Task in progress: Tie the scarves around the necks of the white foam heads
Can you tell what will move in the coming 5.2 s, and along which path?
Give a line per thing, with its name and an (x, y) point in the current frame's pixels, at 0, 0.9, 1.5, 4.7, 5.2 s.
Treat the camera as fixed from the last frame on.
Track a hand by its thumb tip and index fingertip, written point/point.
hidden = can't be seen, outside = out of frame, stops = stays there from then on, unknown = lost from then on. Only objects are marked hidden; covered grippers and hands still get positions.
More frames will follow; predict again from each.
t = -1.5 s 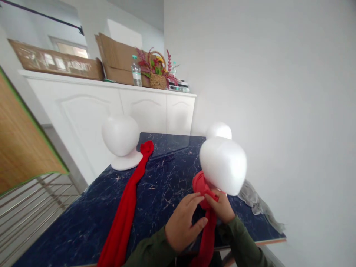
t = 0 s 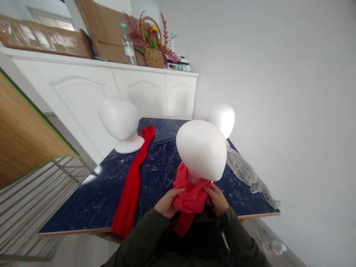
white foam head: (201, 153) (201, 153) (201, 153) (88, 138) (57, 132)
coral pink scarf: (191, 196) (168, 162) (168, 162) (140, 174) (140, 174)
gray sheer scarf: (246, 174) (246, 174) (246, 174) (246, 174) (215, 143)
left hand: (186, 190)/(190, 187) (163, 157)/(166, 155) (125, 132)/(130, 128) (112, 159)/(100, 151) (129, 208)/(104, 192)
right hand: (203, 185)/(202, 187) (223, 135)/(224, 135) (223, 205)/(215, 194) (199, 189)/(196, 178) (217, 147)/(223, 141)

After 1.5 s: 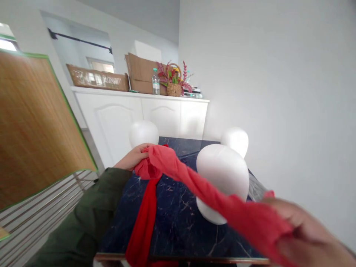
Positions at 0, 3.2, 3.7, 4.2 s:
white foam head: (221, 178) (125, 157) stops
white foam head: (235, 141) (235, 141) (235, 147) (245, 153)
coral pink scarf: (197, 184) (174, 194) stops
gray sheer scarf: (255, 189) (255, 189) (232, 165) (242, 182)
left hand: (156, 153)/(158, 149) (135, 176)/(126, 167) (149, 231)/(130, 209) (195, 236)/(197, 212)
right hand: (265, 234)/(254, 221) (218, 216)/(214, 203) (233, 169)/(239, 163) (238, 175)/(238, 172)

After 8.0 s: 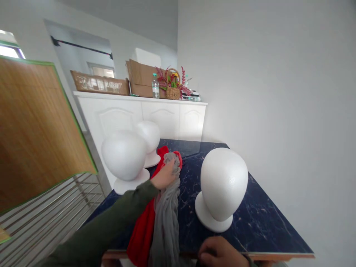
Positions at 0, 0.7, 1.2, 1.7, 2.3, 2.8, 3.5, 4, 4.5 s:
white foam head: (222, 187) (149, 194) (89, 201) (90, 204) stops
gray sheer scarf: (181, 212) (174, 222) stops
right hand: (204, 256)/(199, 256) (216, 225)/(213, 198) (217, 227)/(212, 211) (216, 229)/(210, 215) (208, 233)/(202, 221) (209, 234)/(204, 222) (209, 233)/(205, 221) (211, 233)/(206, 226) (212, 234)/(208, 228)

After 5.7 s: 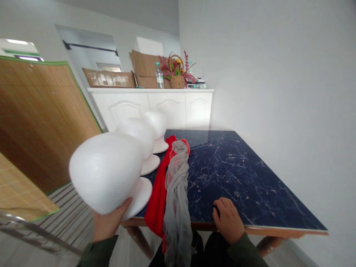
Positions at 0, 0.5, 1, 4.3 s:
gray sheer scarf: (177, 194) (177, 194) (177, 194) (205, 180)
right hand: (217, 208)/(214, 207) (217, 207)/(214, 207) (219, 196)/(219, 184) (243, 173)/(240, 170)

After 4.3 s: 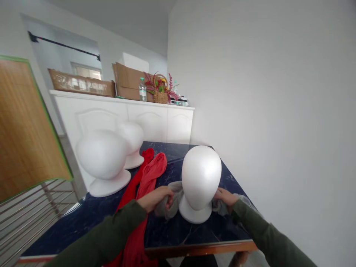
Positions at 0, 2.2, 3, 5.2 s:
white foam head: (200, 181) (200, 181) (200, 181) (226, 139)
gray sheer scarf: (172, 200) (194, 220) (183, 212) (227, 198)
left hand: (175, 195)/(176, 206) (188, 206)/(192, 206) (158, 203)/(162, 189) unknown
right hand: (212, 189)/(211, 186) (213, 213)/(208, 199) (206, 207)/(205, 189) (220, 164)/(226, 151)

